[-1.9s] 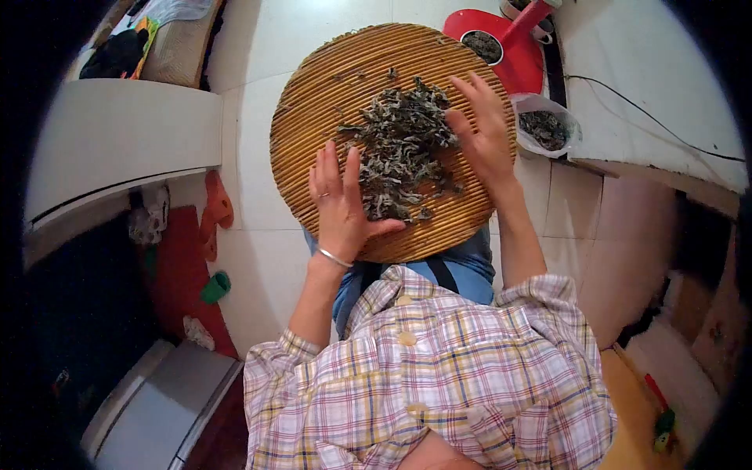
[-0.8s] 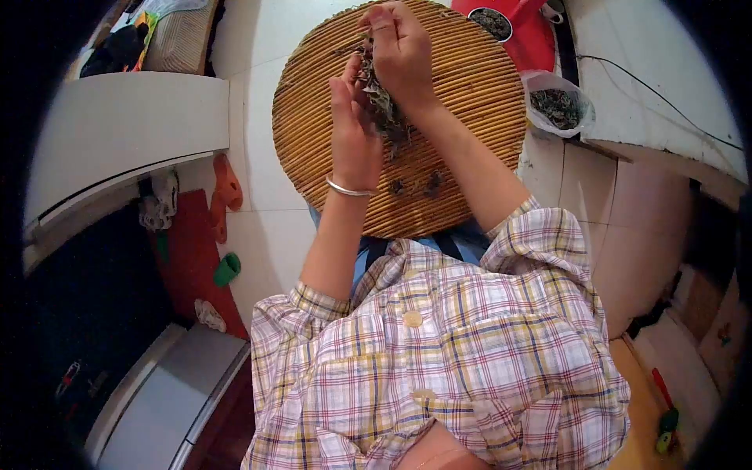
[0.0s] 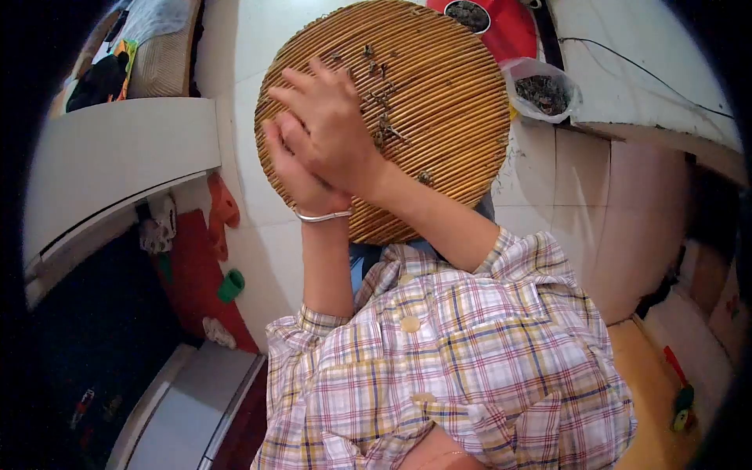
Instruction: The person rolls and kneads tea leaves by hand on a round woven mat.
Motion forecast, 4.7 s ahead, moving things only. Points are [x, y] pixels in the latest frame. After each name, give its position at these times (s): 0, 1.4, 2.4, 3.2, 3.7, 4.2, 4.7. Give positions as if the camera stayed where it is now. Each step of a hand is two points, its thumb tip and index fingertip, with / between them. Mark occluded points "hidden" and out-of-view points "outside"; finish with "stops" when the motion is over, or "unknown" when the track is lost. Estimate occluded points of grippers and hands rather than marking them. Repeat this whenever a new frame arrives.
clump of gray-green tea leaves: hidden hidden [285, 154] [285, 155] [283, 164] [297, 151] [328, 117]
left hand: [268, 126]/[302, 94] [297, 135]/[317, 108] [253, 140]/[266, 135] [254, 143]/[267, 136] [252, 151]/[265, 145] [267, 137]/[280, 132] [298, 105]/[311, 73]
right hand: [285, 125]/[277, 95] [307, 129]/[298, 96] [325, 110]/[321, 58] [325, 138]/[300, 102] [333, 102]/[327, 74] [353, 68]/[352, 67] [319, 107]/[308, 85]

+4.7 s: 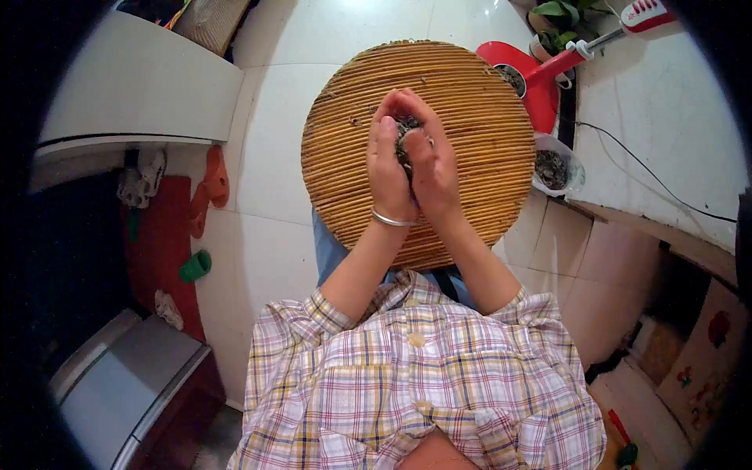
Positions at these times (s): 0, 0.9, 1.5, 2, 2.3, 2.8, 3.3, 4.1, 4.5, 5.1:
clump of gray-green tea leaves: [405, 139] [438, 164] [421, 160] [401, 164] [370, 157] [377, 153] hidden hidden hidden hidden
left hand: [382, 116]/[397, 91] [420, 131]/[429, 99] [396, 131]/[426, 108] [365, 125]/[386, 133] [340, 111]/[356, 135] [353, 111]/[368, 128] [359, 104]/[398, 96] [371, 112]/[400, 99] [388, 125]/[410, 109] [395, 140]/[416, 122]
right hand: [411, 128]/[401, 102] [441, 123]/[436, 95] [431, 131]/[430, 88] [398, 117]/[404, 83] [400, 120]/[395, 109] [395, 166]/[389, 151] [373, 118]/[371, 106] [393, 150]/[401, 113] [413, 132]/[412, 101] [410, 145]/[401, 116]

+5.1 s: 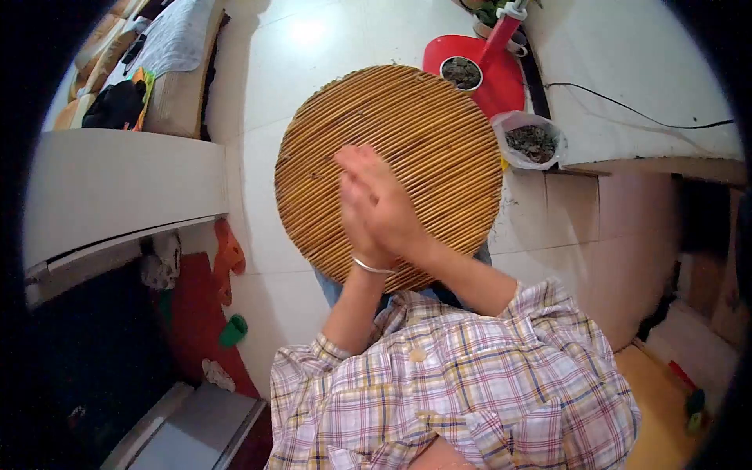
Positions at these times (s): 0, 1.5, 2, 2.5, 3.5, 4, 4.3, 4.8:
left hand: [345, 182]/[362, 157] [322, 165]/[349, 139] [324, 166]/[345, 138] [345, 180]/[357, 150] [321, 176]/[344, 144] [342, 186]/[374, 151] [328, 171]/[355, 144] [360, 203]/[404, 171]
right hand: [353, 185]/[341, 160] [358, 202]/[346, 178] [355, 212]/[341, 176] [356, 172]/[348, 139] [350, 224]/[331, 193] [337, 211]/[318, 182] [343, 222]/[325, 197] [351, 266]/[326, 231]

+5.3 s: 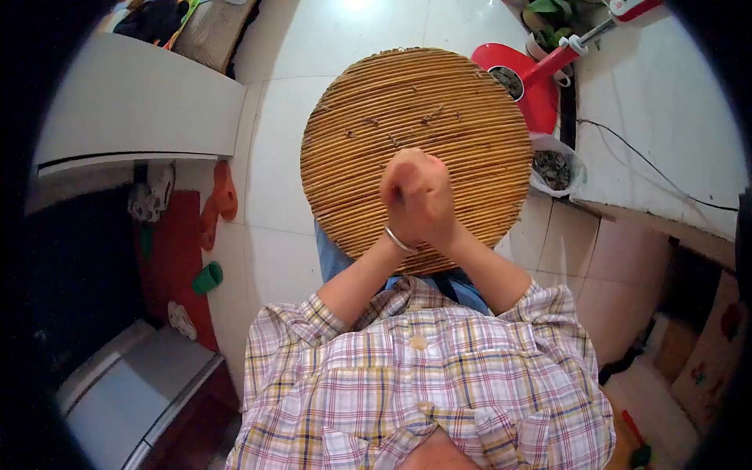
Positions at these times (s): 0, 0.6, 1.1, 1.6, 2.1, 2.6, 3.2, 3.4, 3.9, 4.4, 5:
left hand: [417, 174]/[431, 177] [397, 147]/[430, 131] [376, 142]/[411, 122] [356, 129]/[389, 110] [368, 138]/[396, 111] [365, 133]/[402, 114] [357, 134]/[390, 101] [370, 117]/[402, 106] [346, 109]/[383, 94] [381, 100]/[417, 89] [343, 92]/[384, 76]
right hand: [391, 173]/[392, 191] [374, 156]/[362, 127] [361, 140]/[363, 104] [352, 168]/[352, 131] [359, 167]/[358, 131] [360, 133]/[354, 103] [364, 174]/[359, 128] [377, 121]/[372, 89] [368, 130]/[363, 99] [374, 115]/[372, 90] [355, 126]/[350, 93]

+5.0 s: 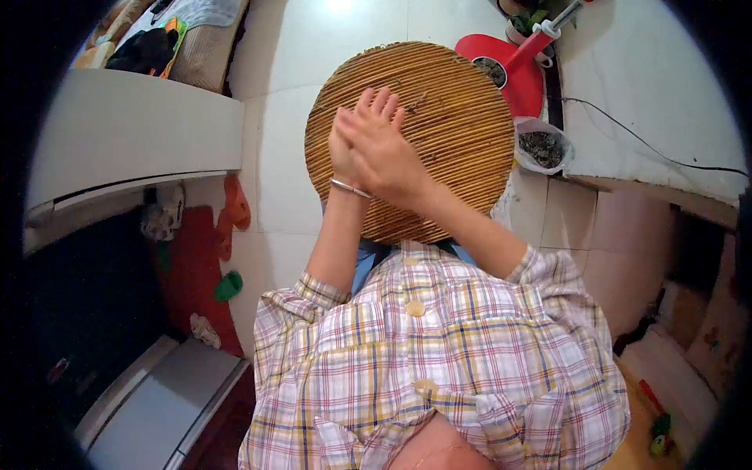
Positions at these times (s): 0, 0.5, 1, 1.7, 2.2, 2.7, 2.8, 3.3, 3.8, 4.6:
left hand: [337, 105]/[371, 87] [356, 109]/[388, 91] [342, 111]/[374, 95] [361, 112]/[389, 96] [372, 110]/[406, 96] [359, 111]/[384, 94] [377, 113]/[403, 97] [362, 113]/[390, 99] [369, 113]/[393, 95] [364, 104]/[400, 90]
right hand: [351, 135]/[344, 107] [342, 116]/[340, 97] [357, 140]/[349, 120] [364, 129]/[357, 104] [364, 118]/[359, 103] [367, 131]/[358, 111] [370, 122]/[373, 96] [375, 129]/[367, 109] [369, 120]/[369, 97] [381, 121]/[375, 94]

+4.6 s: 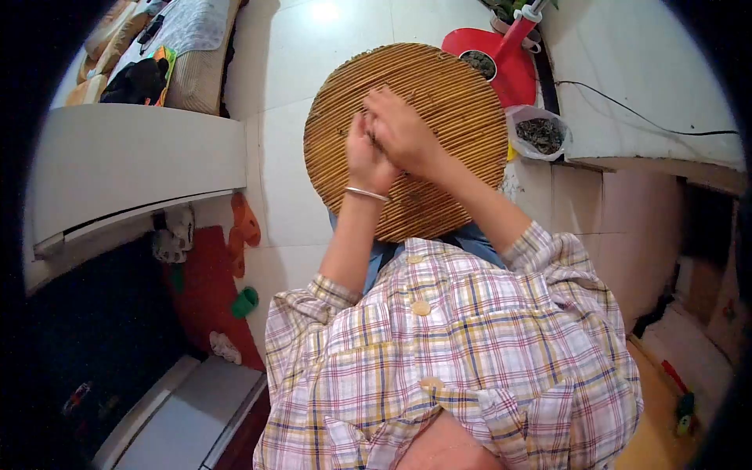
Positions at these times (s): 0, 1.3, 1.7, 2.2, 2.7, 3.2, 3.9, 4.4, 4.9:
clump of gray-green tea leaves: [375, 141] hidden hidden hidden hidden hidden hidden [405, 124] [427, 136]
left hand: [355, 113]/[388, 96] [361, 114]/[389, 99] [352, 116]/[380, 96] [367, 125]/[400, 107] [362, 120]/[392, 104] [370, 123]/[404, 106] [375, 125]/[407, 110] [349, 118]/[383, 103] [342, 124]/[340, 106]
right hand: [373, 129]/[364, 103] [365, 130]/[361, 103] [355, 142]/[354, 119] [360, 123]/[358, 103] [356, 123]/[374, 94] [369, 141]/[364, 120] [384, 131]/[377, 105] [414, 94]/[395, 95] [422, 141]/[418, 124]

